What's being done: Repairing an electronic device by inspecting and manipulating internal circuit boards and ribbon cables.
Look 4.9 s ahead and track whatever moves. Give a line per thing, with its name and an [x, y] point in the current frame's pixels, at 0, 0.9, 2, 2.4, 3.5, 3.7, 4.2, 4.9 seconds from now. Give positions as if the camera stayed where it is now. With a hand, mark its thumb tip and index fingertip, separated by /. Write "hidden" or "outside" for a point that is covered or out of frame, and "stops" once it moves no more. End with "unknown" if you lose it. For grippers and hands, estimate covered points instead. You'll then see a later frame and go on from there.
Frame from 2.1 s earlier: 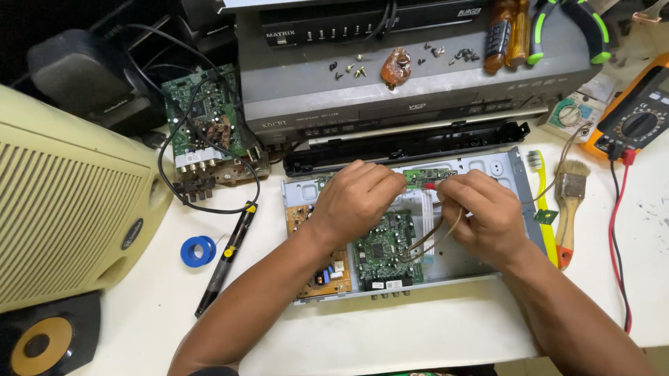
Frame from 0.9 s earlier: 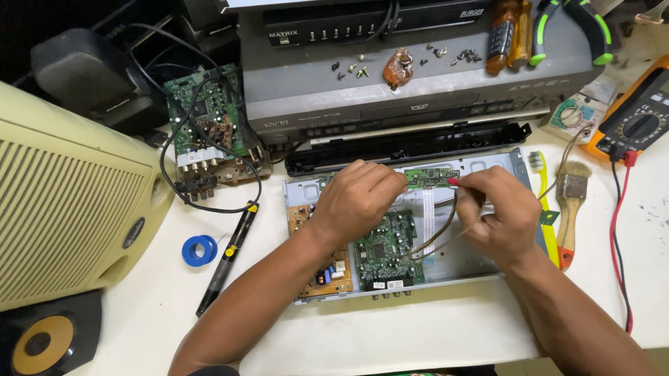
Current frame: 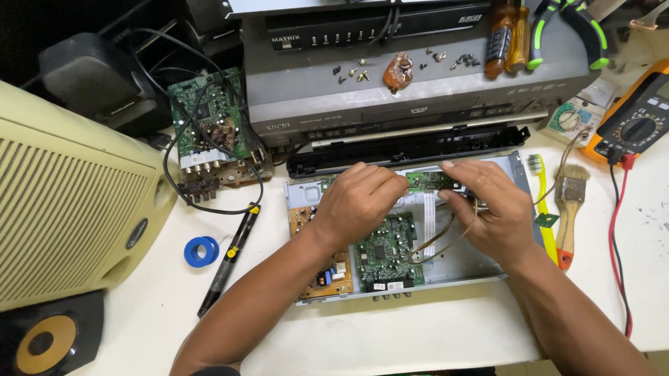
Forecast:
right hand: [442, 188]/[443, 169] [431, 192]/[429, 177] [432, 194]/[427, 194] [436, 193]/[427, 199] stops

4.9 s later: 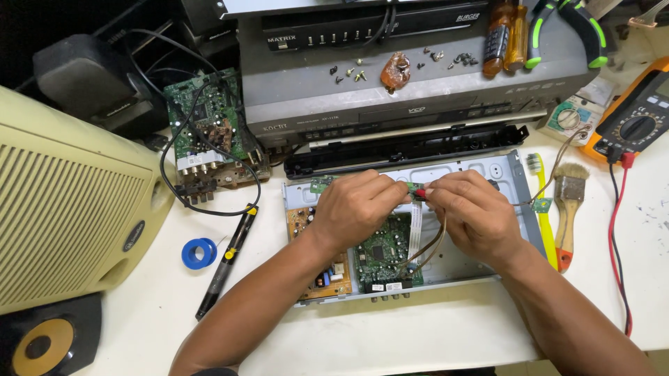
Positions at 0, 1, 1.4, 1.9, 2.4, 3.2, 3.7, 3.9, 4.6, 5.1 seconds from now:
red test probe with brown wire: [421, 192] [424, 192] [423, 191] [423, 193] [425, 193] [424, 193] [427, 192] [427, 192] [427, 193] [440, 187]
right hand: [434, 195]/[425, 200] [435, 195]/[427, 200] [437, 195]/[427, 199] [435, 194]/[426, 198] [432, 195]/[428, 200] [434, 196]/[427, 200] [435, 195]/[432, 199] [433, 196]/[431, 200] [434, 196]/[430, 199] [449, 187]/[443, 190]

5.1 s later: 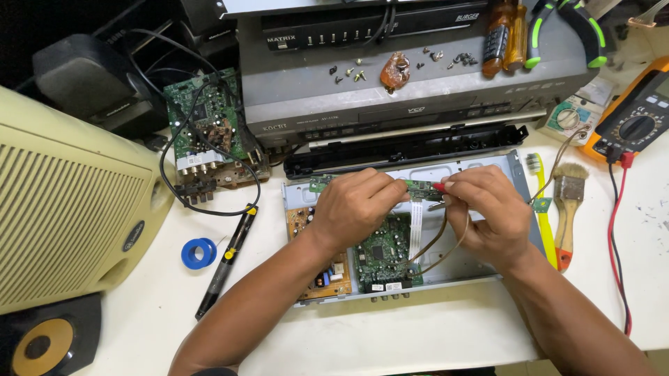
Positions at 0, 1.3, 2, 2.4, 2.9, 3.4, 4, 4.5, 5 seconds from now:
red test probe with brown wire: [440, 187] [435, 186] [431, 188] [429, 188] stops
left hand: [404, 189]/[402, 191] [404, 181]/[398, 179] [391, 176]/[402, 172] [393, 175]/[399, 173] [388, 176]/[397, 176] stops
right hand: [449, 187]/[443, 189] [438, 190]/[438, 187] [436, 189]/[432, 191] [436, 190]/[429, 191] [434, 193]/[429, 191] [433, 192]/[428, 192] [435, 190]/[430, 192] [436, 189]/[431, 191] [437, 189]/[427, 196]

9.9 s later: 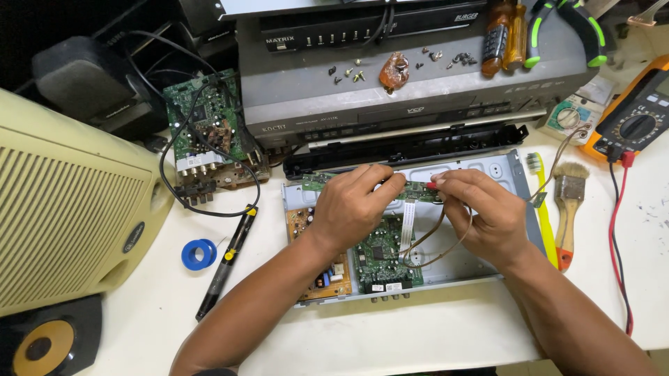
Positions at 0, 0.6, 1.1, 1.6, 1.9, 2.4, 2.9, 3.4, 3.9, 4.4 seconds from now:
long narrow green circuit board with ribbon cable: [405, 189] [405, 189] [405, 189] [403, 188] [404, 188] [403, 185] [401, 185] [423, 166] [433, 154] [425, 157]
red test probe with brown wire: [432, 185] [431, 186] [430, 186] [439, 185] [437, 185] [457, 166] [450, 165] [498, 135] [515, 122] [500, 128]
left hand: [391, 180]/[401, 182] [390, 179]/[401, 182] [389, 181]/[400, 184] [388, 180]/[401, 179] [388, 179]/[400, 180] [393, 177]/[404, 172] [382, 167]/[386, 160] [357, 162]/[362, 151] [365, 158]/[368, 157] [356, 154]/[354, 151]
right hand: [443, 187]/[435, 187] [440, 188]/[433, 188] [437, 185]/[432, 188] [448, 185]/[443, 186] [445, 184]/[439, 185] [459, 180]/[449, 179] [438, 194]/[443, 175] [485, 166]/[495, 148] [496, 155]/[512, 131] [486, 162]/[499, 131]

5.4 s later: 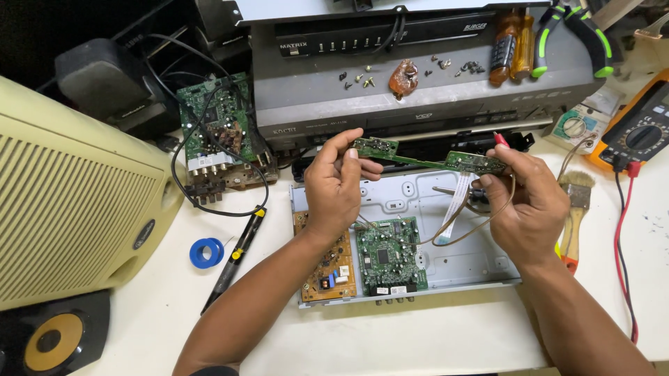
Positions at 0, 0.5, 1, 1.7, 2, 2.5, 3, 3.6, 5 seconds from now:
red test probe with brown wire: [501, 140] [504, 142] [503, 143] [500, 143] [499, 144] [501, 144] [499, 143] [497, 144] [376, 165]
black test probe with brown wire: [347, 149] hidden hidden hidden hidden hidden hidden hidden [343, 163]
right hand: [487, 172]/[499, 148] [491, 171]/[502, 153] [490, 171]/[501, 155] [486, 171]/[497, 156] [486, 171]/[496, 156] [487, 171]/[498, 155] [490, 172]/[497, 155] [483, 175]/[494, 155] [388, 179]/[381, 179]

